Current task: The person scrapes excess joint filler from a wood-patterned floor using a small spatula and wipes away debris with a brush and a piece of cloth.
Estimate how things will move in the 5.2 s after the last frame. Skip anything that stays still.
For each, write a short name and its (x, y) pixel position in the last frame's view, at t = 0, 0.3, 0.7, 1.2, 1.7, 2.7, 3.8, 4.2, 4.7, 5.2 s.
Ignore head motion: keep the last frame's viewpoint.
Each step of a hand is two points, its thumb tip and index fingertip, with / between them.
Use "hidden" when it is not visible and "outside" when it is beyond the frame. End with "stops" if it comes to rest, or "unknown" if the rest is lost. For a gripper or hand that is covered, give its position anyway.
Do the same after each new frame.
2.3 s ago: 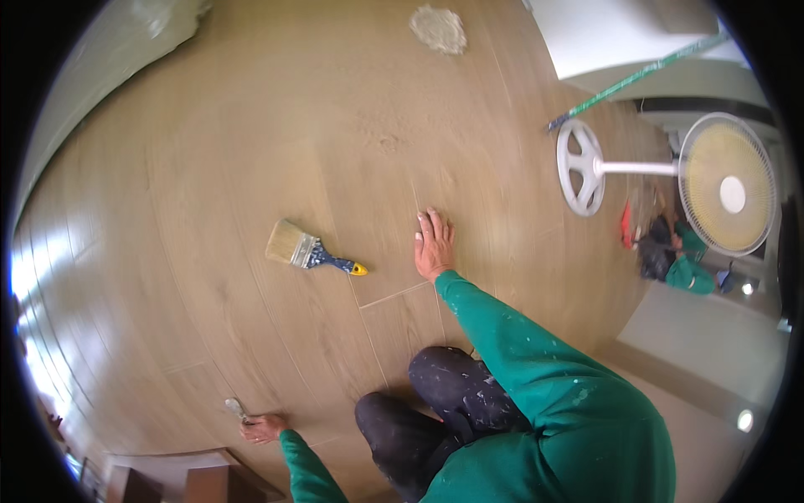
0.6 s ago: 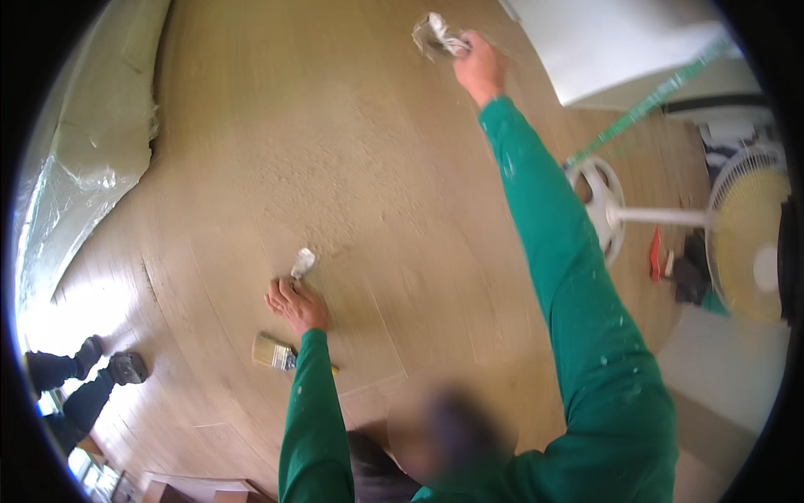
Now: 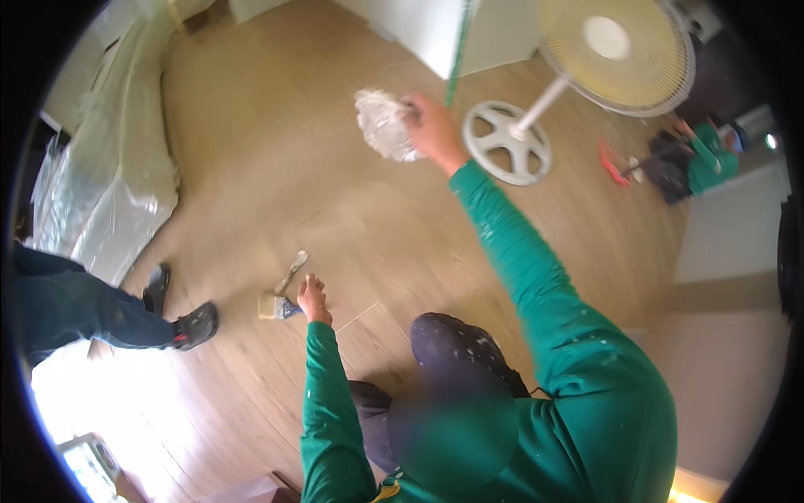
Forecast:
round white cloth: (387, 126) (400, 221) (486, 187) (479, 258) (442, 308) (475, 349) (476, 345) (483, 343) (540, 358) hidden
left hand: (307, 280)/(304, 277) (387, 228)/(387, 214) (349, 281)/(349, 272) (365, 288)/(362, 274) (389, 279)/(402, 259) (396, 359)/(395, 341) (334, 393)/(330, 382) (344, 394)/(338, 386) (354, 384)/(351, 377) (337, 380)/(315, 376)
right hand: (399, 118)/(401, 108) (413, 219)/(409, 211) (445, 210)/(443, 199) (456, 222)/(453, 210) (434, 323)/(426, 316) (477, 309)/(477, 297) (487, 357)/(489, 341) (485, 354)/(486, 349) (538, 382)/(540, 373) (385, 288)/(383, 282)

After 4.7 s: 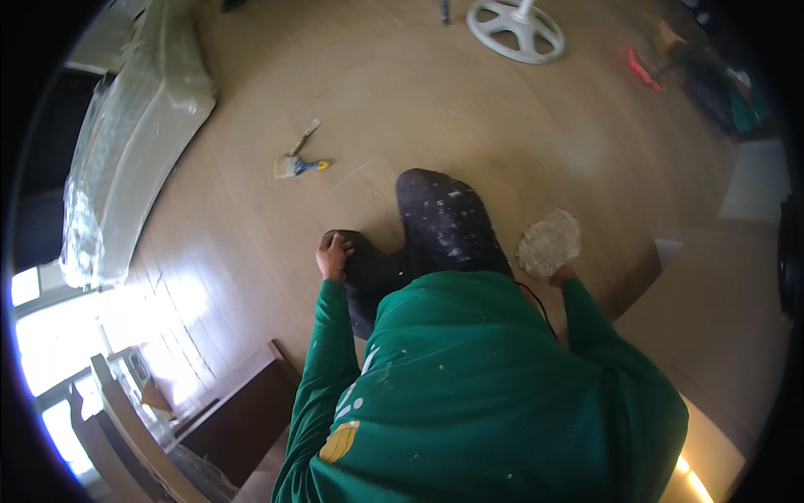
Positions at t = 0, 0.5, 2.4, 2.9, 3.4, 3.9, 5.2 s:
paintbrush with blue and yellow handle: (298, 166) (298, 166) (393, 81) (396, 70) (551, 99) (464, 44) (413, 57)
round white cloth: (549, 244) hidden (516, 207) stops
left hand: (338, 234)/(339, 231) (328, 237)/(309, 234) (335, 240)/(319, 237) stops
right hand: (546, 273)/(550, 265) (375, 145)/(375, 141) (420, 81)/(428, 79) (391, 91)/(396, 95) (538, 108)/(545, 110) (463, 58)/(466, 59) (419, 45)/(427, 49)

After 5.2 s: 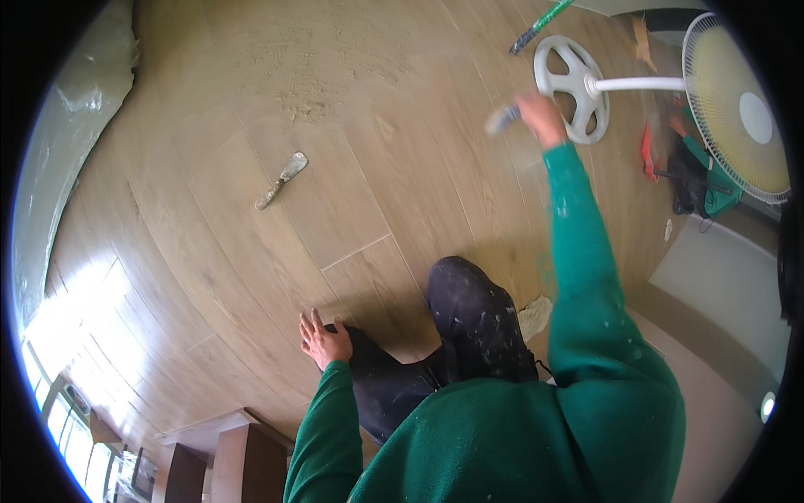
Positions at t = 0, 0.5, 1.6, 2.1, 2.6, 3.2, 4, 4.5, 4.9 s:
paintbrush with blue and yellow handle: (504, 119) (411, 34) (375, 126) (412, 272) (369, 187) (461, 129) (476, 130) (476, 131) (467, 130)
small metal spatula: (283, 180) (283, 180) (283, 180) (283, 180) (283, 180) (283, 180) (296, 161) (323, 123) (321, 151)
right hand: (510, 95)/(512, 101) (432, 16)/(435, 31) (375, 81)/(386, 102) (421, 253)/(421, 248) (378, 182)/(378, 173) (460, 161)/(461, 146) (462, 175)/(468, 159) (462, 174)/(467, 159) (454, 173)/(459, 157)

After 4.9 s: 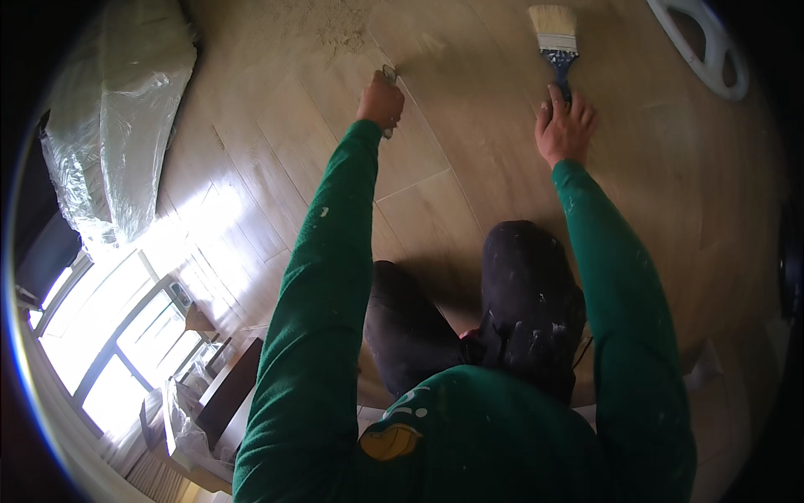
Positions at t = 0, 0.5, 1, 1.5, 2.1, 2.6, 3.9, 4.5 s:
paintbrush with blue and yellow handle: (558, 50) (571, 54) (564, 50) (561, 48) (567, 54) (569, 57) (572, 49) (464, 259)
small metal spatula: (389, 79) (395, 75) (424, 127) (407, 112) (447, 162) (434, 140) (430, 187) (384, 237)
left hand: (400, 98)/(395, 100) (399, 92)/(392, 90) (428, 159)/(421, 153) (422, 136)/(413, 130) (454, 192)/(444, 176) (446, 165)/(433, 155) (422, 213)/(420, 184) (385, 249)/(378, 227)
right hand: (545, 104)/(551, 85) (554, 108)/(562, 90) (550, 103)/(556, 84) (550, 106)/(557, 85) (550, 102)/(556, 82) (551, 102)/(557, 82) (558, 100)/(564, 82) (484, 259)/(482, 245)

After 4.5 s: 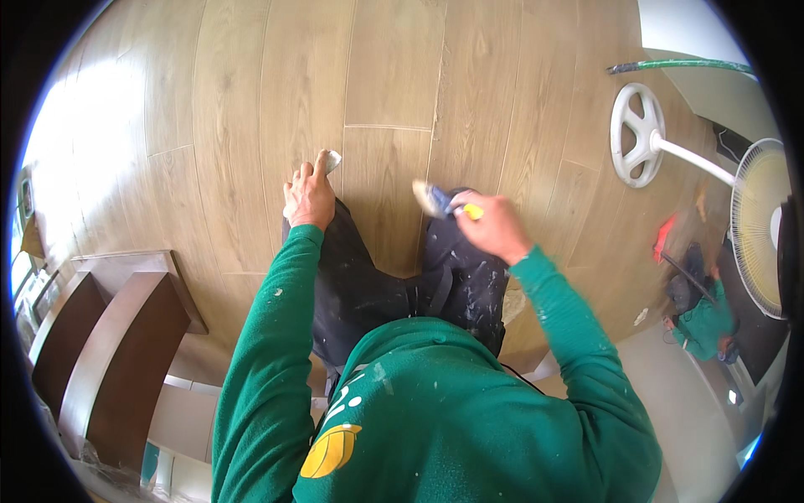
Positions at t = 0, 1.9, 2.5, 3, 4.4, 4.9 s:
paintbrush with blue and yellow handle: (440, 201) (449, 150) (454, 104) (458, 76) (548, 111) (549, 112)
small metal spatula: (330, 163) hidden (324, 167) (320, 169) outside (407, 36)
right hand: (464, 205)/(462, 194) (475, 128)/(466, 125) (466, 80)/(467, 84) (484, 61)/(476, 59) (539, 145)/(553, 140) (535, 140)/(548, 134)

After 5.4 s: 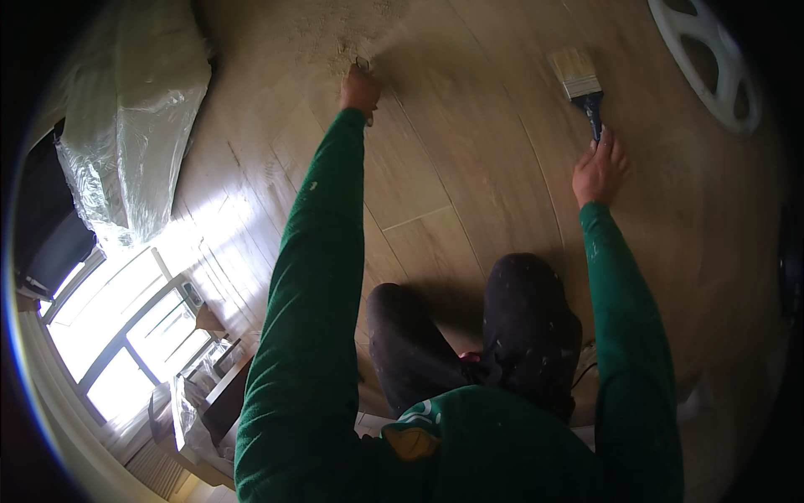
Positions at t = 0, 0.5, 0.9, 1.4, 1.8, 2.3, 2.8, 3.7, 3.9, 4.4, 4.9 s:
paintbrush with blue and yellow handle: (583, 92) (572, 84) (570, 83) (573, 83) (485, 143) (391, 76) (447, 190) (297, 111) (344, 252) (337, 283) (317, 306)
small metal spatula: (362, 67) (384, 107) (405, 155) (434, 193) (372, 282) (372, 270) (369, 276) (372, 272) (374, 272) (375, 272) (382, 301)
left hand: (361, 84)/(353, 82) (383, 145)/(378, 136) (409, 165)/(402, 159) (433, 208)/(426, 201) (371, 289)/(366, 283) (374, 277)/(365, 268) (374, 280)/(364, 270) (376, 279)/(366, 270) (377, 283)/(368, 273) (378, 283)/(370, 272) (387, 278)/(381, 269)
right hand: (590, 139)/(602, 122) (583, 135)/(595, 118) (584, 133)/(596, 116) (585, 131)/(599, 116) (522, 185)/(522, 161) (400, 67)/(397, 63) (459, 168)/(456, 163) (306, 113)/(306, 104) (342, 230)/(342, 225) (328, 269)/(331, 259) (319, 299)/(324, 293)

